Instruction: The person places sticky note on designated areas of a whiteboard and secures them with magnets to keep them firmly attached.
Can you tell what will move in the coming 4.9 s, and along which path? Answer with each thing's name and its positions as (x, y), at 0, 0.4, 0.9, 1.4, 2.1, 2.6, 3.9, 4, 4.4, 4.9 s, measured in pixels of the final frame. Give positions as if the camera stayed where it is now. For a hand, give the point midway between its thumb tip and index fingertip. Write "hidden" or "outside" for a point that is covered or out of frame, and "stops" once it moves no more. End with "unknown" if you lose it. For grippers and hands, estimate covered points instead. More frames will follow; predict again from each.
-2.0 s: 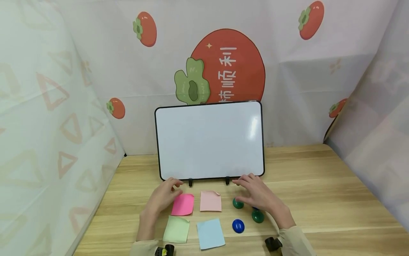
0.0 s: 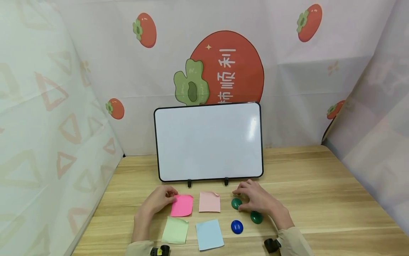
hot pink sticky note: (183, 206) (182, 206) (182, 205) (182, 203) (182, 196) (182, 183) (183, 160) (182, 158) (180, 154) (180, 154)
left hand: (177, 199) (176, 200) (175, 199) (174, 199) (173, 190) (173, 177) (173, 155) (173, 153) (171, 149) (172, 148)

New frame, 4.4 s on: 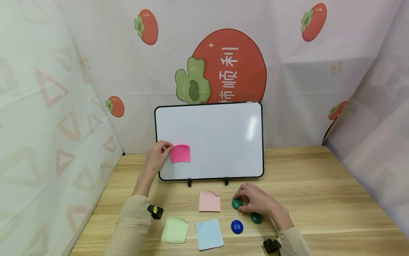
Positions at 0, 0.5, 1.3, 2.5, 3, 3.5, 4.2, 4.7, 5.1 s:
round green magnet: (237, 203) (238, 203) (231, 196) (213, 177) (202, 169) (191, 163) (184, 151) (183, 147) (182, 145)
right hand: (236, 207) (236, 206) (231, 199) (212, 179) (201, 171) (191, 164) (183, 152) (182, 148) (181, 145)

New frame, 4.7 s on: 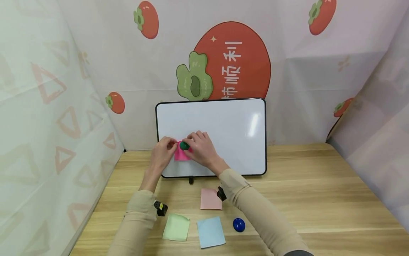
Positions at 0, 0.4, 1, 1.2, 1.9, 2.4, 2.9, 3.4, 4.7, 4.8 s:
left hand: (176, 144) (176, 144) (176, 144) (176, 144) (174, 144) (175, 146) (174, 151) (175, 158) (175, 179) (175, 182)
right hand: (184, 145) (182, 143) (181, 142) (181, 142) (183, 143) (186, 147) (190, 152) (196, 160) (211, 182) (213, 184)

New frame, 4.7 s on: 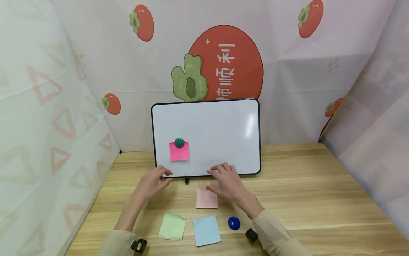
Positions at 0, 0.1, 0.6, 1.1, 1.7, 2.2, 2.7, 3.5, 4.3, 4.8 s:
light green sticky note: (173, 227) (173, 227) (173, 227) (173, 227) (173, 227) (173, 227) (173, 227) (174, 227) (177, 222) (181, 214)
left hand: (171, 179) (171, 181) (170, 190) (169, 197) (169, 202) (170, 208) (170, 212) (167, 217) (169, 214) (173, 206)
right hand: (207, 181) (208, 183) (214, 192) (219, 201) (226, 211) (229, 220) (230, 227) stops

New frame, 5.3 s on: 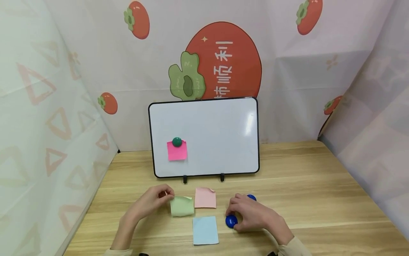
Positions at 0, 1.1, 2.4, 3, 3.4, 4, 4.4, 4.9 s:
light green sticky note: (182, 206) (190, 184) (198, 159) (199, 151) stops
round blue magnet: (231, 221) (231, 222) (232, 222) (232, 222) (233, 222) (232, 222) (229, 217) (225, 205)
left hand: (173, 199) (182, 177) (190, 154) (191, 144) stops
right hand: (230, 225) (230, 225) (231, 226) (231, 225) (231, 225) (230, 225) (229, 220) (224, 208)

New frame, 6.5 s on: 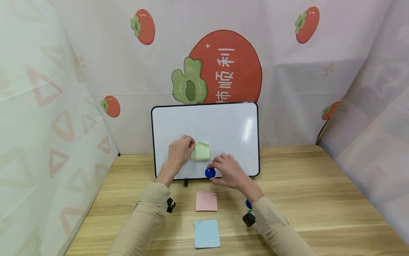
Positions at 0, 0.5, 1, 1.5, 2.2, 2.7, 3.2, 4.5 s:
round blue magnet: (210, 173) (204, 156) (203, 148) (200, 144) stops
left hand: (193, 144) (193, 144) (193, 144) (193, 143) (193, 143) (192, 144) (191, 145) (193, 171)
right hand: (210, 175) (204, 157) (203, 149) (200, 145) (199, 143) (199, 143) (203, 146) (218, 166)

